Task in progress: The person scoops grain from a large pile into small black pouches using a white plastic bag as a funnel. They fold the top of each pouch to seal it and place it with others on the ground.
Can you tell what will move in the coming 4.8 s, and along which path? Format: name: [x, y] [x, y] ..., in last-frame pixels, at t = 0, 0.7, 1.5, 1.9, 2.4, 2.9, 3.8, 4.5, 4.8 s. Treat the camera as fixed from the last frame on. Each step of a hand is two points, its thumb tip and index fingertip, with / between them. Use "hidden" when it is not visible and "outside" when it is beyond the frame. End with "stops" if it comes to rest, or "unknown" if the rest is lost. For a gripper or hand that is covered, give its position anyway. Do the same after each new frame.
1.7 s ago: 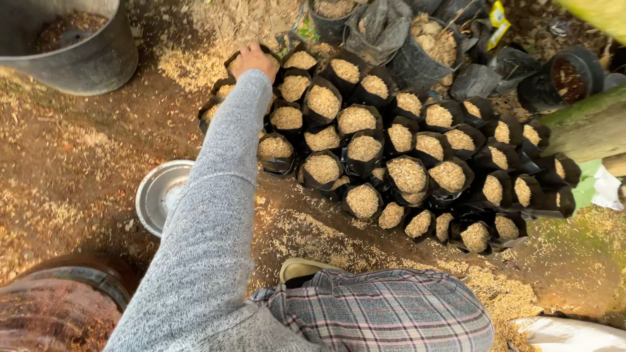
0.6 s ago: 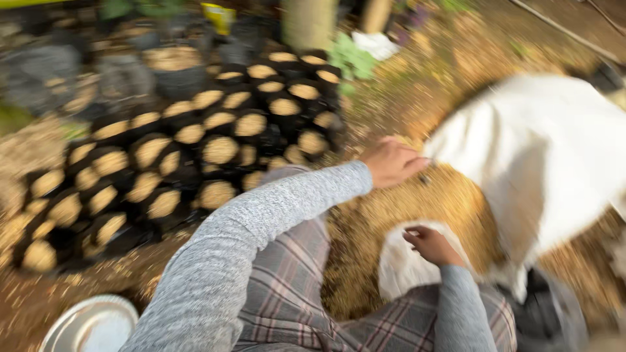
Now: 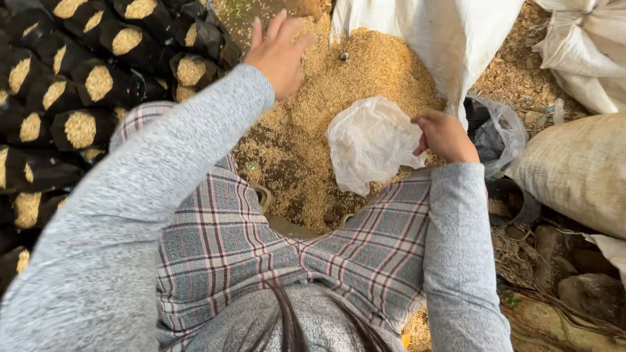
small black plastic pouch: hidden hidden hidden hidden [479, 171] [472, 154] [388, 111] outside outside
left hand: [294, 76]/[311, 37] [355, 116]/[354, 93] [368, 138]/[377, 118] [338, 136]/[343, 122] [323, 135]/[327, 120] [330, 146]/[343, 129] [353, 122]/[366, 100] [365, 126]/[380, 107] [380, 140]/[397, 121]
right hand: [421, 122]/[415, 123] [431, 168]/[433, 153] [500, 173]/[509, 172] [466, 172]/[472, 163] [468, 181]/[473, 177] [480, 142]/[482, 149] [390, 129]/[397, 129] outside outside

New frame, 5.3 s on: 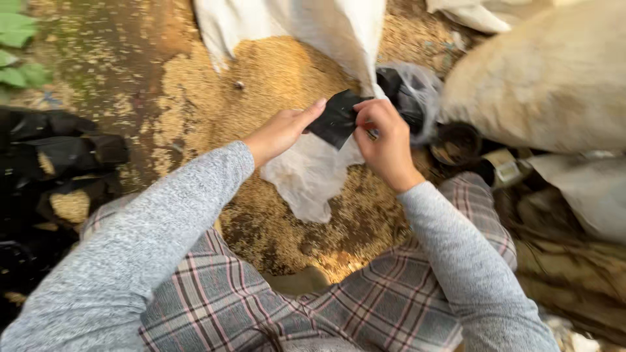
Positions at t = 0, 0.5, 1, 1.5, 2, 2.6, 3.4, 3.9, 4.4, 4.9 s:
translucent white plastic bag: [309, 174] [309, 174] [309, 174] [309, 174] [309, 174] [309, 174] [309, 174] [309, 174] [309, 174] [316, 162]
small black plastic pouch: [336, 117] [304, 114] [306, 129] [310, 131] [314, 131] [300, 127] [302, 142] [309, 184] [285, 152] [246, 122]
left hand: [321, 110]/[320, 133] [289, 119]/[288, 114] [296, 126]/[293, 125] [298, 130]/[294, 129] [301, 123]/[296, 127] [277, 107]/[279, 103] [290, 124]/[290, 118] [305, 163]/[302, 155] [279, 150]/[267, 141] [223, 127]/[218, 119]
right hand: [360, 128]/[364, 123] [323, 115]/[329, 97] [326, 128]/[331, 121] [322, 136]/[327, 125] [318, 130]/[317, 124] [317, 135]/[317, 132] [327, 152]/[318, 149] [311, 167]/[310, 162] [298, 155]/[292, 145] [294, 187]/[282, 165]

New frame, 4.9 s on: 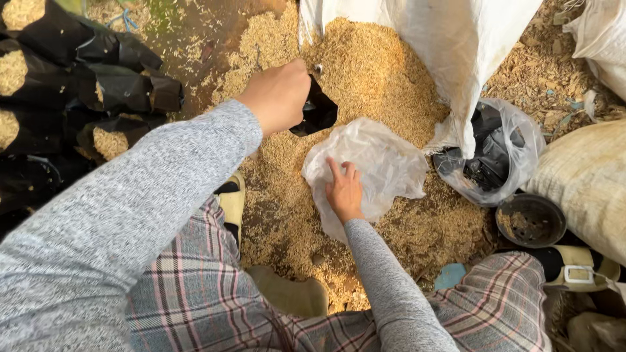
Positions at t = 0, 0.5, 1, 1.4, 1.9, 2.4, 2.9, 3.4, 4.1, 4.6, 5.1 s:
translucent white plastic bag: [367, 171] [351, 106] [337, 109] [359, 167] [328, 131] [323, 119] [373, 169] [358, 166] [325, 136] [344, 152] [348, 166]
small black plastic pouch: [315, 110] [289, 87] [289, 97] [325, 110] [334, 117] [334, 114] [316, 116] [321, 118] [325, 118] [322, 116] [321, 113]
left hand: [289, 106]/[287, 96] [263, 88]/[262, 73] [270, 92]/[269, 83] [310, 111]/[310, 99] [319, 124]/[326, 105] [323, 119]/[332, 97] [305, 133]/[308, 112] [304, 125]/[313, 108] [312, 125]/[320, 103] [306, 120]/[313, 105] [322, 130]/[311, 106]
right hand: [333, 186]/[330, 159] [326, 134]/[319, 117] [318, 128]/[308, 113] [379, 156]/[383, 136] [355, 131]/[357, 108] [358, 134]/[361, 95] [358, 176]/[370, 146] [334, 173]/[342, 147] [350, 139]/[352, 114] [374, 166]/[362, 143] [342, 167]/[352, 142]

